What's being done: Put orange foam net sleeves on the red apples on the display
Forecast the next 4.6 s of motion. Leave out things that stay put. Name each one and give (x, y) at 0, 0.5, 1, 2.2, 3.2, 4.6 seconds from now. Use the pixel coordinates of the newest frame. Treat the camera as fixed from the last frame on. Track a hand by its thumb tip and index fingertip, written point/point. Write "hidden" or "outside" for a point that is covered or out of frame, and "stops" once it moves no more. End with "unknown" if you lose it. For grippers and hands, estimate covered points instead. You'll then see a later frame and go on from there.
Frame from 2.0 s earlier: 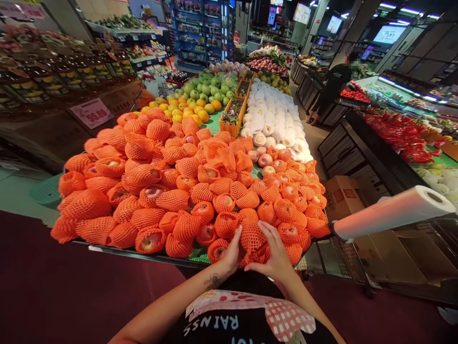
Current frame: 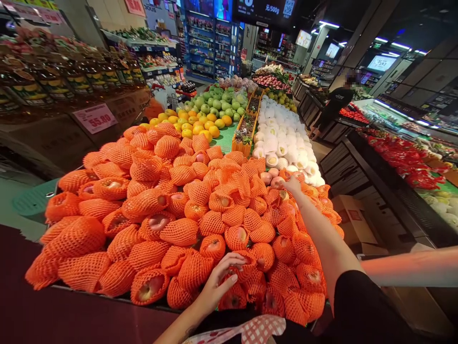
red apple: (279, 183) (278, 179) (289, 246) (288, 289) stops
orange foam net sleeve: hidden hidden (235, 185) (288, 268) outside (287, 285)
left hand: (237, 274)/(245, 267) (232, 268)/(240, 260) (248, 202)/(247, 196) (284, 321)/(290, 289) outside/(300, 340) (275, 268)/(271, 269)
right hand: (281, 182)/(287, 179) (272, 183)/(285, 174) (284, 259)/(292, 240) (323, 293)/(308, 277) outside/(311, 339) (301, 279)/(296, 278)

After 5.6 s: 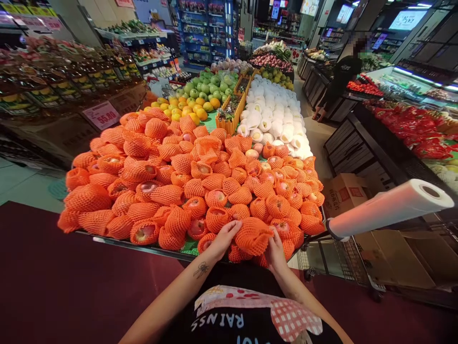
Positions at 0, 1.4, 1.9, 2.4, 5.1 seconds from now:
red apple: (253, 237) (226, 249) (219, 234) (234, 191) hidden
orange foam net sleeve: (253, 236) (227, 248) (219, 234) (238, 190) hidden

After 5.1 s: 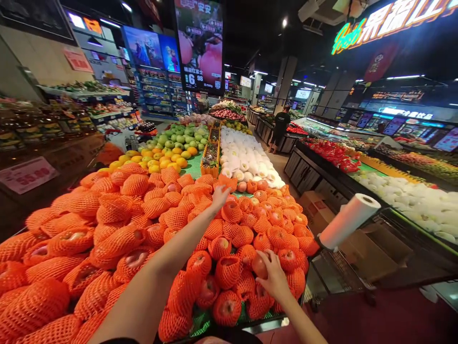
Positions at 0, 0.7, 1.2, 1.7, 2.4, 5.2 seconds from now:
red apple: (261, 266) (256, 277) (260, 276) (265, 276) (265, 276) (247, 313)
orange foam net sleeve: (225, 183) (231, 280) (267, 293) (305, 337) (269, 284) (246, 314)
left hand: (232, 186)/(230, 185) (237, 294)/(229, 267) (267, 317)/(260, 287) (293, 318)/(292, 309) (260, 284)/(252, 288) (223, 301)/(235, 293)
right hand: (260, 277)/(257, 253) (257, 285)/(249, 260) (281, 281)/(273, 268) (300, 332)/(296, 310) (270, 260)/(272, 262) (247, 287)/(244, 287)

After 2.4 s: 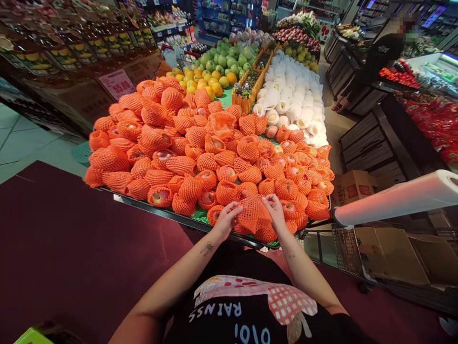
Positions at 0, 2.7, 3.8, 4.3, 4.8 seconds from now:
red apple: (250, 208) (225, 221) (258, 172) (260, 121) (252, 115)
orange foam net sleeve: (251, 212) (223, 221) (260, 172) (260, 121) (252, 115)
left hand: (243, 209)/(238, 210) (210, 206)/(224, 208) (213, 188)/(235, 196) (206, 183)/(223, 194) (213, 183)/(230, 193)
right hand: (263, 199)/(266, 202) (233, 207)/(232, 207) (262, 174)/(264, 174) (258, 128)/(269, 119) (247, 140)/(248, 126)

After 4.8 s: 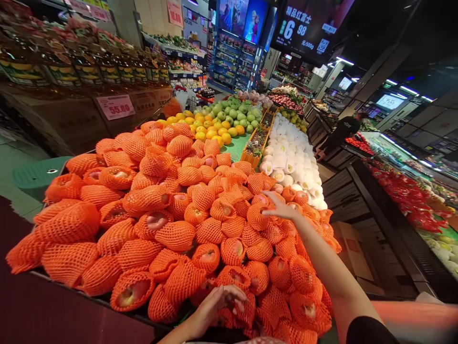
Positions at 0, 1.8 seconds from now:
right hand: (262, 212)/(261, 191) (284, 207)/(290, 207)

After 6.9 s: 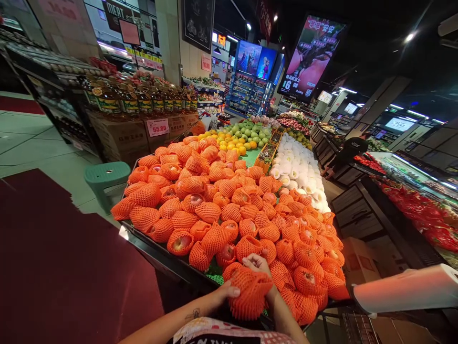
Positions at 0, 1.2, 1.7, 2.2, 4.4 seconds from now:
red apple: (248, 291) (252, 271) (249, 267) (249, 277) (334, 224)
orange foam net sleeve: (248, 291) (252, 271) (249, 269) (249, 278) (330, 222)
left hand: (238, 292)/(251, 281) (247, 263)/(246, 258) (248, 266)/(241, 259) (244, 263)/(241, 272) (289, 189)/(290, 191)
right hand: (245, 257)/(246, 269) (266, 283)/(263, 267) (246, 280)/(261, 254) (245, 293)/(255, 264) (331, 217)/(337, 218)

